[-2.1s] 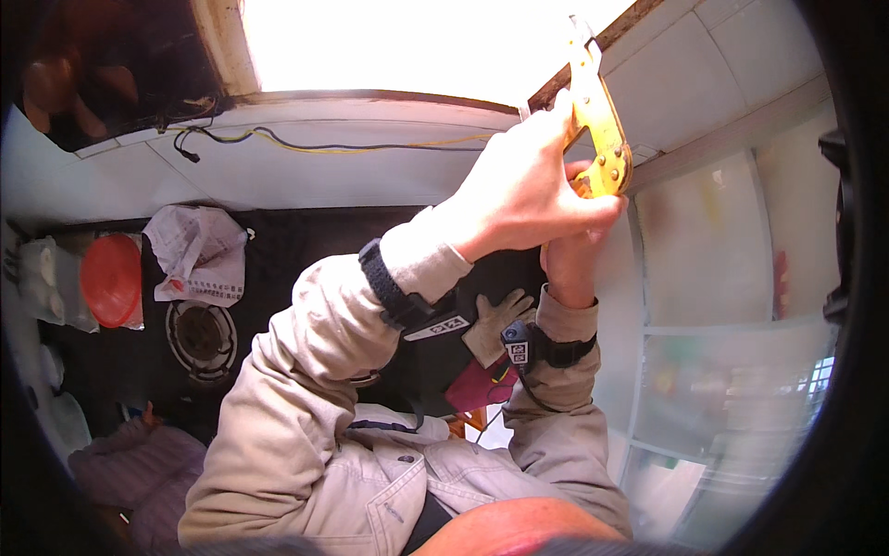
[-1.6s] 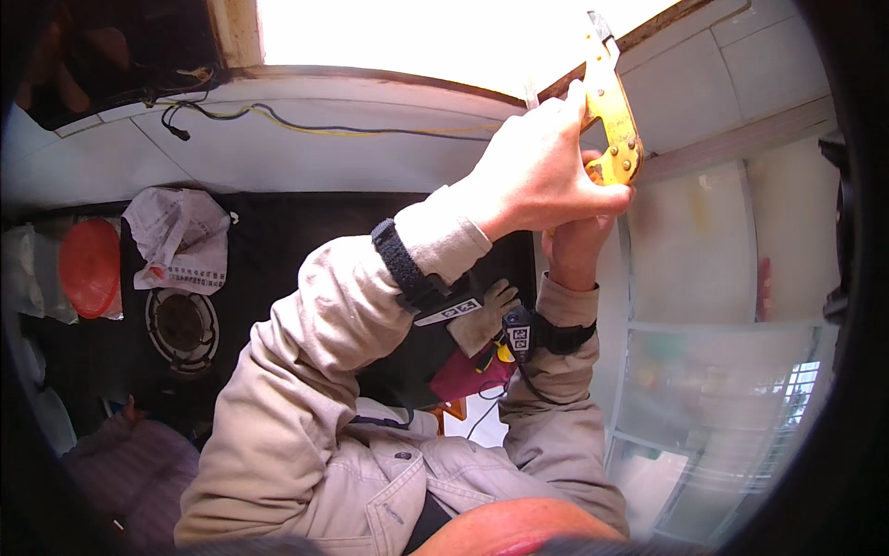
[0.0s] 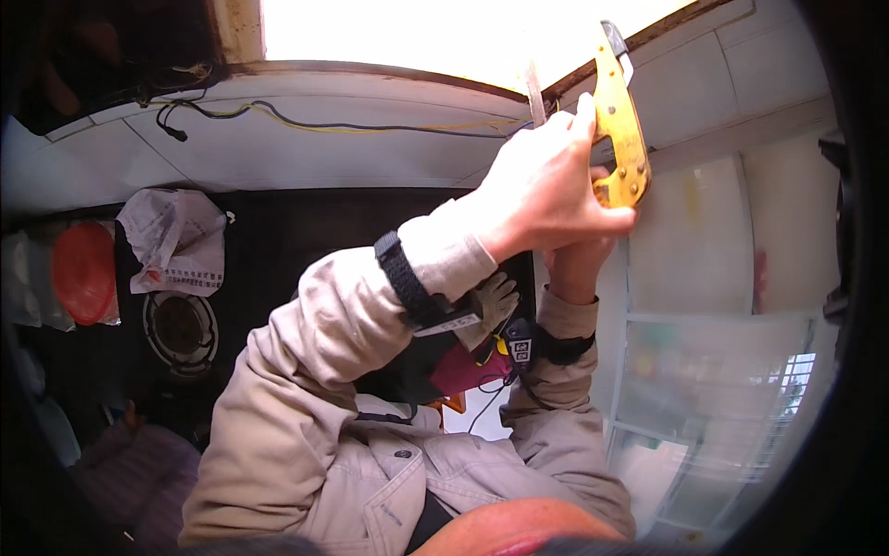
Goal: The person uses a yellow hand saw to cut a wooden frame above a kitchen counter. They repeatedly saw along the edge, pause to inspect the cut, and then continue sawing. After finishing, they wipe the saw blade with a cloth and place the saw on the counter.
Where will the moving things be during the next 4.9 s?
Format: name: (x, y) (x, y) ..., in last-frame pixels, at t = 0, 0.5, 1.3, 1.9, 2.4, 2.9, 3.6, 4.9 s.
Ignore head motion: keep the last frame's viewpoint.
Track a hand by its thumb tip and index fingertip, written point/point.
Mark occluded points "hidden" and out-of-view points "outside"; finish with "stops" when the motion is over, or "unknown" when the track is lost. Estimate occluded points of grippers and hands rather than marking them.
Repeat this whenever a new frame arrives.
yellow hand saw: (615, 103) (610, 83) (610, 93) (612, 98) (607, 81) (608, 86) (606, 90) (601, 82)
left hand: (624, 198)/(585, 101) (623, 190)/(581, 109) (616, 186)/(585, 109) (624, 182)/(579, 93) (628, 175)/(598, 108) (627, 181)/(590, 101) (624, 189)/(587, 114) (611, 114)/(589, 85)
right hand: (603, 163)/(584, 149) (598, 170)/(578, 147) (581, 157)/(574, 146) (597, 152)/(577, 136) (585, 144)/(574, 139) (585, 148)/(575, 140) (583, 160)/(573, 142) (581, 153)/(577, 108)

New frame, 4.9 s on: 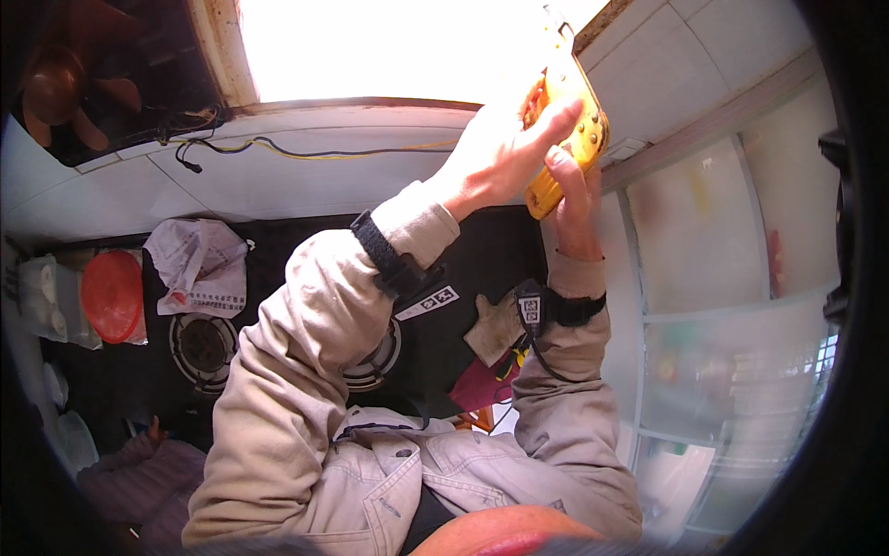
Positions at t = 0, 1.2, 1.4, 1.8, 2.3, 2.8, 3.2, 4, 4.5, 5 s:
yellow hand saw: (567, 81) (577, 86) (576, 87) (574, 79) (584, 96) (572, 78) (583, 94) (573, 77) (587, 102) (572, 76)
left hand: (575, 109)/(559, 86) (577, 128)/(558, 83) (574, 128)/(556, 82) (574, 122)/(560, 81) (575, 136)/(566, 93) (576, 122)/(561, 85) (577, 137)/(565, 96) (576, 119)/(557, 76) (581, 140)/(566, 101) (578, 123)/(561, 87)
right hand: (556, 152)/(552, 111) (641, 152)/(572, 188) (637, 148)/(569, 188) (631, 141)/(567, 183) (637, 142)/(573, 181) (630, 135)/(570, 181) (636, 139)/(572, 180) (629, 135)/(556, 149) (640, 140)/(576, 182) (633, 135)/(571, 182)

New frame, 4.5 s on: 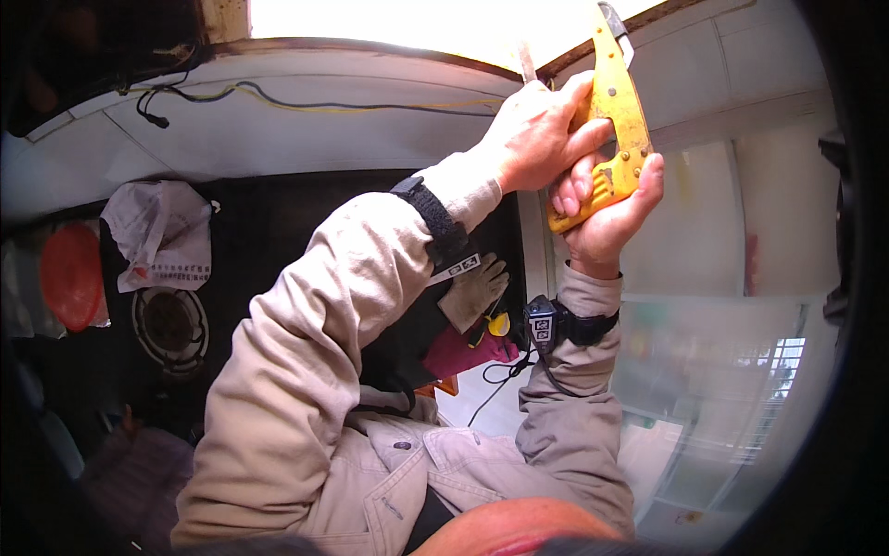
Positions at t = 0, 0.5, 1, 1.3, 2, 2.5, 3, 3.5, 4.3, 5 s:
yellow hand saw: (614, 86) (607, 58) (611, 73) (612, 79) (608, 60) (606, 81) (599, 53) (605, 80) (585, 208) (503, 228)
left hand: (600, 122)/(586, 79) (605, 106)/(587, 65) (599, 109)/(587, 71) (600, 115)/(588, 76) (601, 105)/(585, 65) (591, 117)/(581, 85) (595, 102)/(580, 63) (591, 114)/(579, 72) (554, 289)/(578, 226) (522, 315)/(556, 251)
right hand: (663, 135)/(596, 165) (661, 130)/(593, 164) (656, 127)/(579, 103) (662, 135)/(590, 162) (659, 126)/(587, 158) (650, 129)/(583, 151) (652, 119)/(578, 155) (654, 139)/(582, 166) (596, 377)/(565, 249) (500, 364)/(530, 308)

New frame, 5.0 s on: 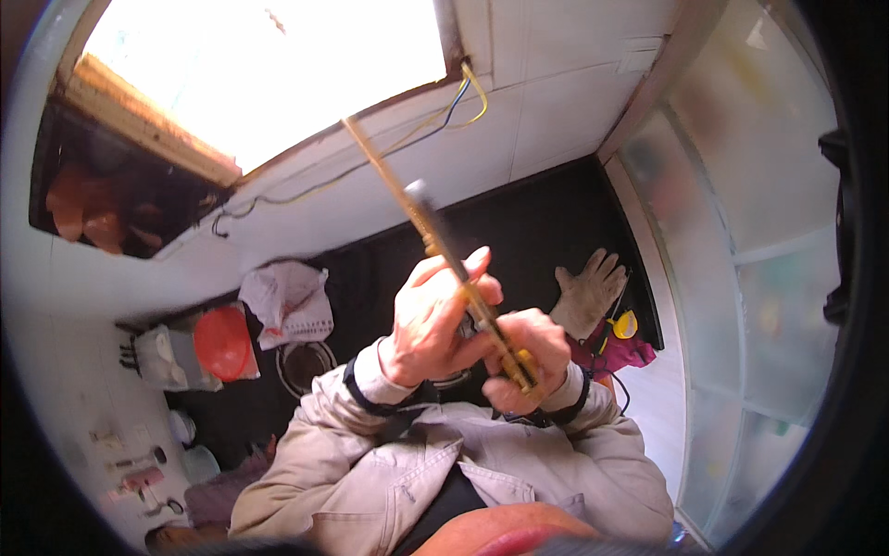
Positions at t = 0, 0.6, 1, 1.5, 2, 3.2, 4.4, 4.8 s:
yellow hand saw: (431, 239) (582, 220) (553, 273) (711, 388) (716, 356) (677, 279) (315, 403) (209, 325)
left hand: (507, 323)/(483, 247) (499, 441)/(496, 423) (423, 436)/(412, 429) (407, 424)/(405, 411) (426, 430)/(426, 419) (461, 404)/(462, 385) (308, 476)/(280, 424) (212, 410)/(189, 310)
right hand: (487, 378)/(491, 315) (609, 335)/(584, 299) (587, 365)/(560, 345) (654, 475)/(640, 473) (657, 468)/(662, 440) (664, 439)/(639, 431) (364, 442)/(360, 432) (217, 333)/(209, 256)

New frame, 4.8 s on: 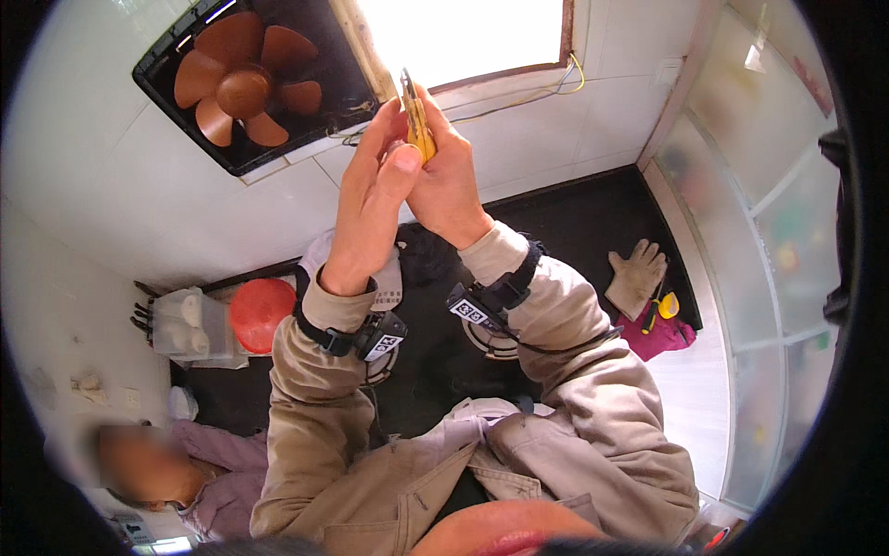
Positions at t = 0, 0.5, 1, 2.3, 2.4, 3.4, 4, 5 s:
yellow hand saw: (414, 114) (401, 84) (378, 66) (393, 73) (393, 73) (396, 65) stops
left hand: (414, 149)/(397, 102) (420, 106)/(394, 76) (388, 92)/(369, 71) (381, 105)/(375, 92) (384, 111)/(377, 97) (394, 116)/(378, 94) (390, 46)/(397, 54) (398, 48)/(403, 48)
right hand: (395, 144)/(417, 84) (382, 120)/(398, 73) (363, 120)/(389, 63) (391, 86)/(395, 74) (391, 87)/(395, 74) (402, 73)/(393, 95) (387, 73)/(389, 67) (379, 92)/(393, 76)

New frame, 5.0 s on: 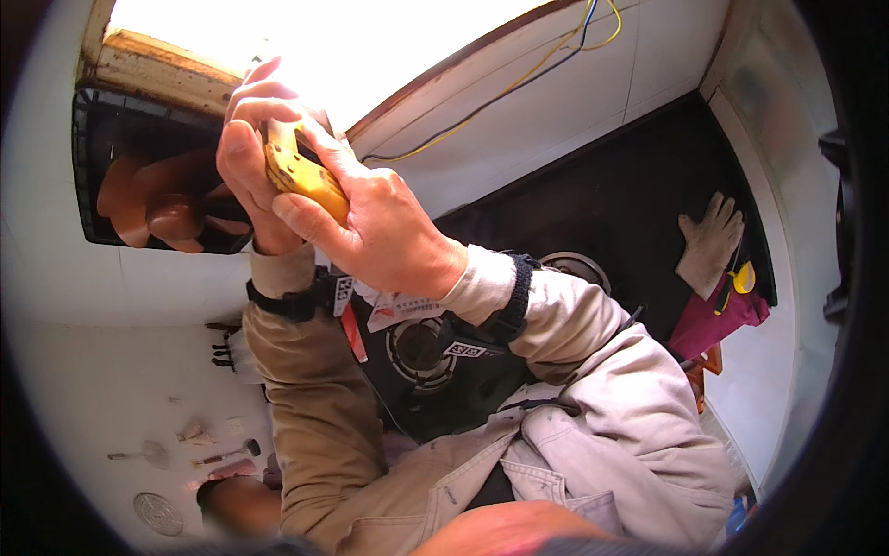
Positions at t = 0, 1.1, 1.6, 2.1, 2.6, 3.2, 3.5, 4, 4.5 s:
yellow hand saw: (283, 142) (312, 118) (326, 149) (290, 141) (288, 128) (283, 114) (290, 123) (289, 102) (287, 112)
left hand: (255, 157)/(288, 107) (389, 197)/(342, 147) (362, 210)/(339, 152) (337, 202)/(313, 141) (312, 203)/(303, 150) (307, 198)/(296, 149) (293, 196)/(295, 155) (312, 169)/(319, 129) (312, 173)/(317, 136)
right hand: (285, 207)/(317, 124) (343, 171)/(352, 165) (316, 188)/(341, 133) (301, 189)/(329, 127) (294, 197)/(325, 127) (288, 193)/(321, 132) (299, 203)/(326, 139) (307, 175)/(324, 127) (305, 177)/(323, 135)

